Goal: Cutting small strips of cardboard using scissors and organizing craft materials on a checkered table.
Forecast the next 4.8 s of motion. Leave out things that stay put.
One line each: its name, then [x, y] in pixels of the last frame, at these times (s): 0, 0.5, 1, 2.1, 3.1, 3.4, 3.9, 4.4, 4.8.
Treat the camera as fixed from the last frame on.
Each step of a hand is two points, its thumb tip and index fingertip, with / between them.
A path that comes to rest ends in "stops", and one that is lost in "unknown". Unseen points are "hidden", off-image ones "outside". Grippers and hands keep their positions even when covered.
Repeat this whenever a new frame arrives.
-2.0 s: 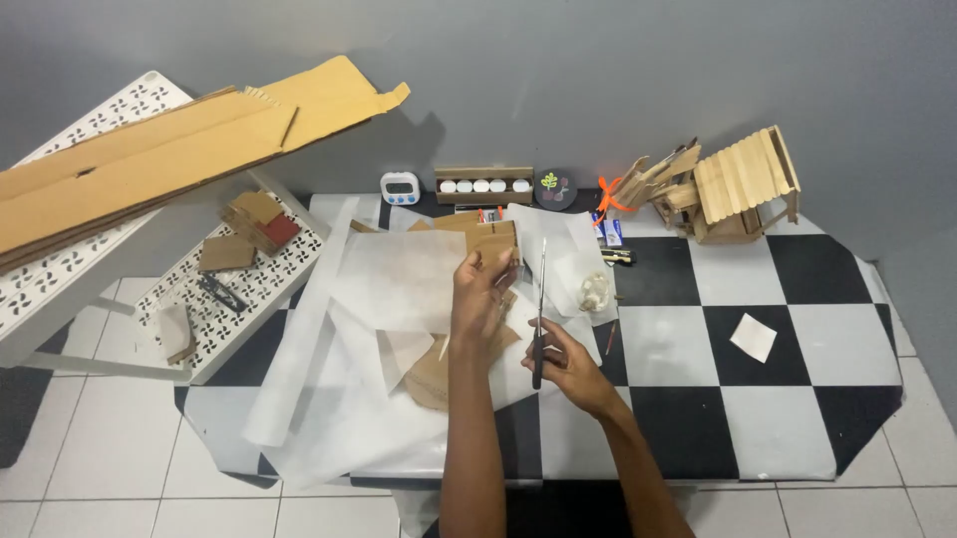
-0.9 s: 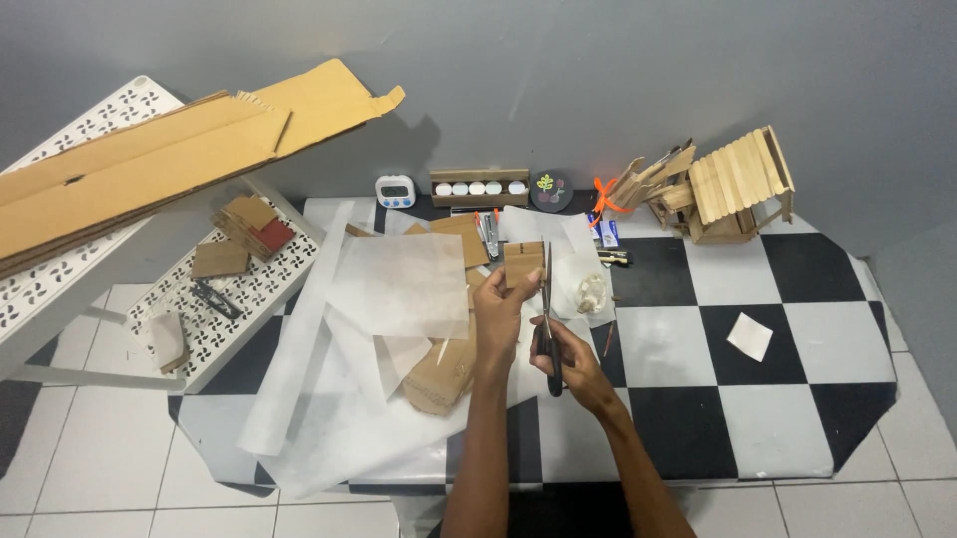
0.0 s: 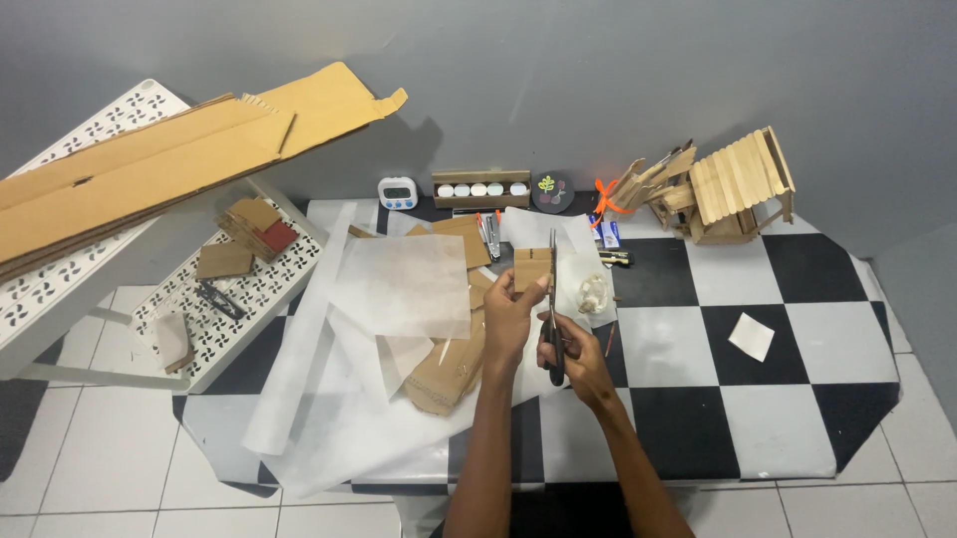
black-handled scissors: [553, 314] [548, 316] [542, 326] [546, 318] [545, 318] [537, 328] stops
small cardboard square with white backing: [532, 269] [503, 273] [501, 274] [516, 286] [493, 278] stops
left hand: [552, 277]/[542, 265] [512, 272]/[510, 270] [519, 273]/[513, 268] [538, 293]/[531, 288] [499, 280]/[496, 288] [508, 279]/[509, 280] [515, 277]/[514, 273] stops
right hand: [538, 346]/[536, 316] [536, 346]/[533, 321] [539, 353]/[523, 323] [541, 347]/[526, 321] [534, 351]/[531, 323] [530, 357]/[517, 327] stops

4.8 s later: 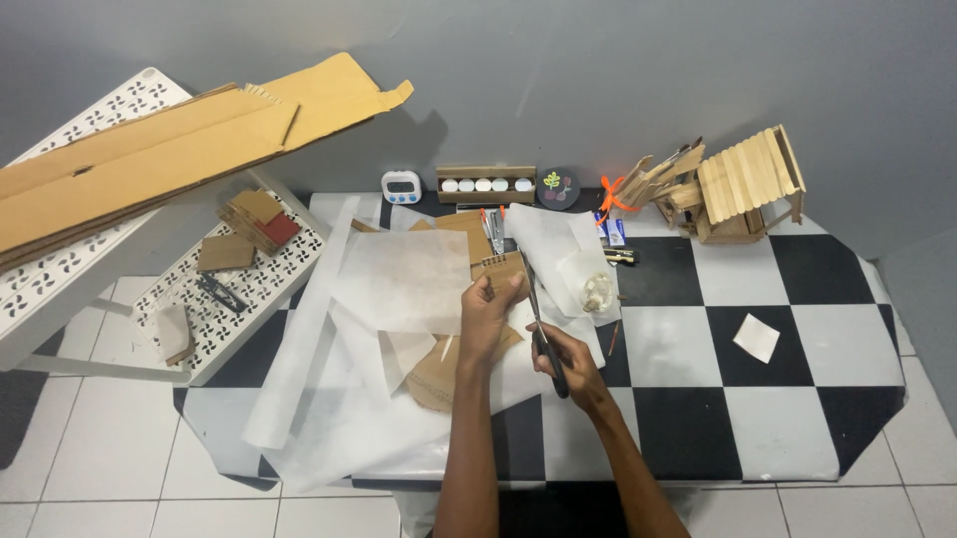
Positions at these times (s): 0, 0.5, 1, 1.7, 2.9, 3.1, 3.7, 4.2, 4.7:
left hand: [522, 272]/[519, 271] [530, 275]/[529, 278] [537, 278]/[534, 278] [515, 284]/[510, 279] [523, 284]/[518, 279] [523, 284]/[517, 280] [530, 290]/[522, 287] [532, 288]/[526, 285] [511, 287]/[513, 292]
right hand: [533, 357]/[524, 327] [539, 356]/[530, 327] [540, 351]/[531, 326] [542, 347]/[536, 321] [538, 357]/[523, 331] [538, 358]/[522, 331] [541, 353]/[527, 328] [538, 352]/[531, 328] [557, 334]/[563, 315]

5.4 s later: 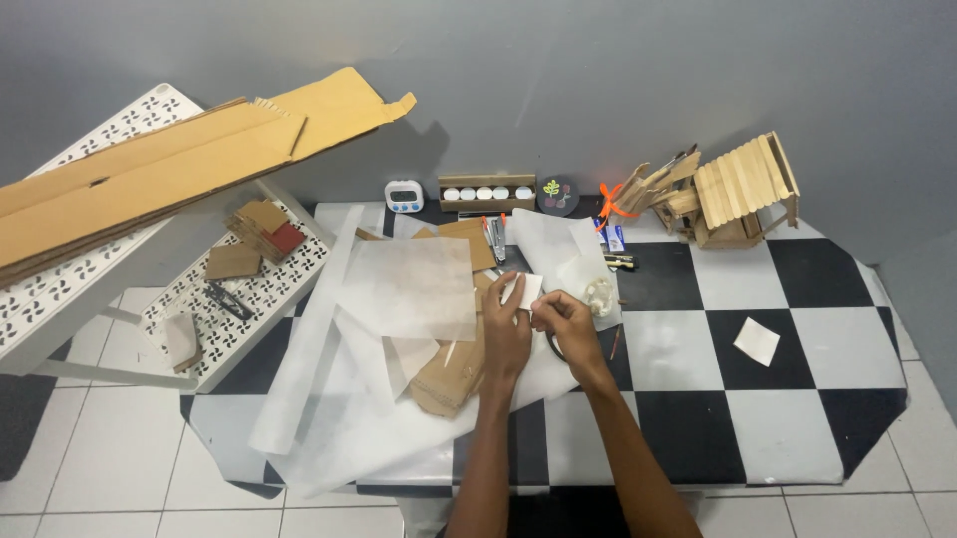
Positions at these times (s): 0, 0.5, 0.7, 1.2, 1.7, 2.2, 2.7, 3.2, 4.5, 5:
small cardboard square with white backing: [523, 291] [520, 288] [526, 286] [556, 298] [594, 302] [594, 306] [591, 318] [635, 312] [729, 322] [767, 346]
left hand: [518, 308]/[523, 276] [523, 289]/[516, 278] [528, 293]/[520, 281] [551, 297]/[545, 293] [528, 289]/[546, 314] [583, 304]/[572, 297] [560, 299]/[573, 298] [642, 326]/[637, 340] [698, 318]/[706, 311] [537, 312]/[564, 291]
right hand: [533, 303]/[532, 307] [538, 298]/[546, 288] [558, 287]/[566, 277] [574, 301]/[589, 281] [600, 308]/[616, 289] [602, 307]/[614, 288] [606, 311]/[601, 297] [646, 310]/[643, 297] [690, 330]/[724, 320] [550, 339]/[550, 297]

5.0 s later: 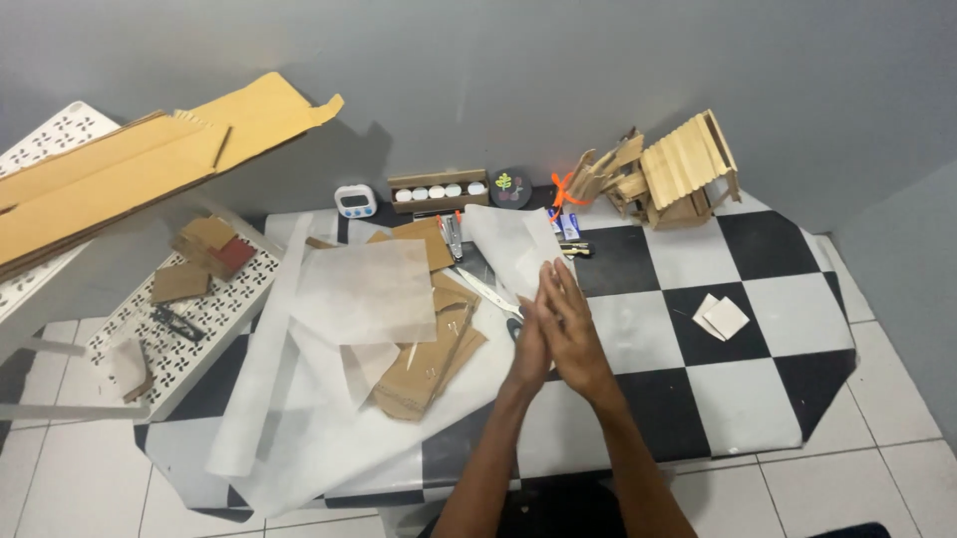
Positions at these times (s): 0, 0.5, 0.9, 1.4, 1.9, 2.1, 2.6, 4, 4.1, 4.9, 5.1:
black-handled scissors: [501, 305] [501, 305] [501, 305] [501, 305] [524, 292] [545, 307] [545, 307] [567, 314] [582, 328] [550, 306] [547, 301]
brown cardboard rectangle: [425, 241] [425, 241] [448, 220] [450, 225] [431, 189] [451, 202] [530, 256] [549, 207] [523, 227] [544, 249] [542, 245]
clear tape roll: [563, 272] [563, 272] [563, 272] [563, 272] [563, 272] [560, 271] [611, 257] [625, 257] stops
small translucent white paper sheet: [516, 245] [516, 245] [516, 245] [516, 245] [516, 245] [516, 245] [516, 245] [574, 239] [564, 237] [583, 218] [583, 218]
left hand: [519, 292]/[548, 268] [410, 277]/[442, 246] [450, 208]/[447, 204] [457, 224]/[439, 195] [432, 193]/[424, 201] [450, 212]/[447, 221] [521, 258]/[498, 251] [535, 221]/[527, 220] [516, 241]/[506, 238] [532, 256]/[520, 253] [531, 253]/[518, 251]
right hand: [533, 320]/[534, 276] [519, 516]/[508, 401] [503, 281]/[503, 259] [511, 281]/[527, 256] [532, 306]/[526, 305] [564, 298]/[593, 271] [602, 272]/[615, 265] [555, 337]/[552, 305] [564, 339]/[572, 315] [544, 331]/[539, 301] [540, 324]/[534, 297]

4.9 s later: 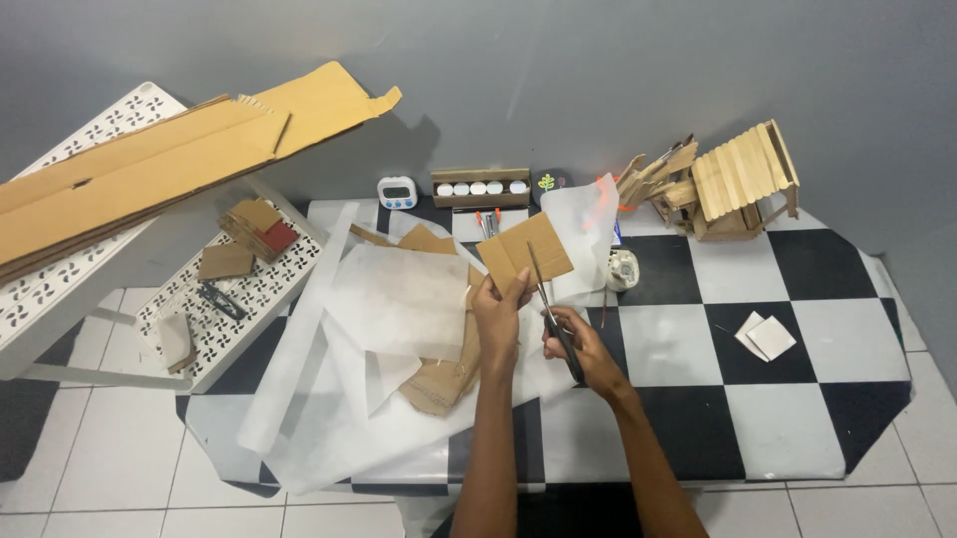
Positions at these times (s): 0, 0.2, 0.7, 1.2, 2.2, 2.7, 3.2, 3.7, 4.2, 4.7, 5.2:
brown cardboard rectangle: [525, 253] [524, 251] [529, 250] [532, 250] [535, 275] [513, 279] [501, 260] [520, 268] [522, 267] [519, 267] [515, 273]
left hand: [530, 267]/[520, 265] [529, 264]/[518, 262] [532, 262]/[521, 260] [536, 263]/[529, 264] [536, 260]/[536, 276] [521, 271]/[519, 266] [505, 267]/[494, 250] [528, 279]/[517, 256] [525, 280]/[515, 255] [525, 277]/[515, 253] [528, 286]/[519, 259]

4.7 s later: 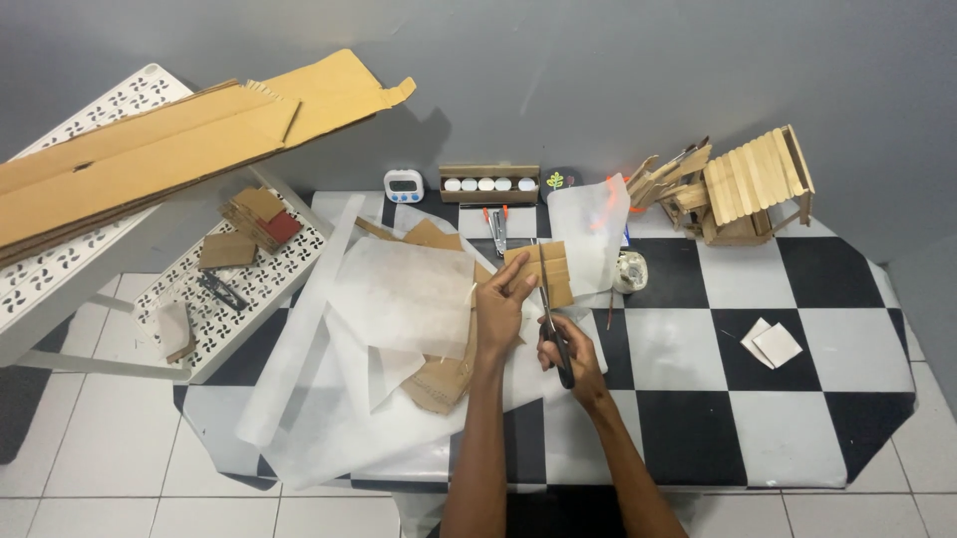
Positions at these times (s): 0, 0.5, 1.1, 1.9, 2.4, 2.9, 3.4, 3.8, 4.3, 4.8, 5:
black-handled scissors: [549, 315] [550, 310] [571, 307] [596, 309] [595, 313] [597, 309] [607, 318] [563, 305] [556, 306] stops
brown cardboard rectangle: [529, 266] [524, 272] [506, 280] [500, 291] [513, 293] [517, 301] [520, 309] [520, 309] hidden hidden hidden
brown cardboard strip: [561, 293] [561, 293] [561, 293] [561, 293] [561, 293] [559, 286] [546, 246] [521, 192] [534, 244] stops
left hand: [535, 276]/[525, 251] [537, 285]/[529, 257] [515, 287]/[505, 260] [504, 293]/[501, 284] [515, 303]/[522, 291] [551, 280]/[553, 252] [542, 229]/[533, 225] [518, 193]/[506, 191] [531, 247]/[526, 248] [534, 255]/[530, 253] [534, 257]/[530, 254]
right hand: [541, 341]/[537, 321] [543, 337]/[541, 319] [555, 330]/[570, 312] [608, 341]/[610, 318] [611, 338]/[613, 322] [608, 340]/[614, 319] [625, 348]/[617, 329] [565, 338]/[560, 303] [551, 334]/[549, 304] stops

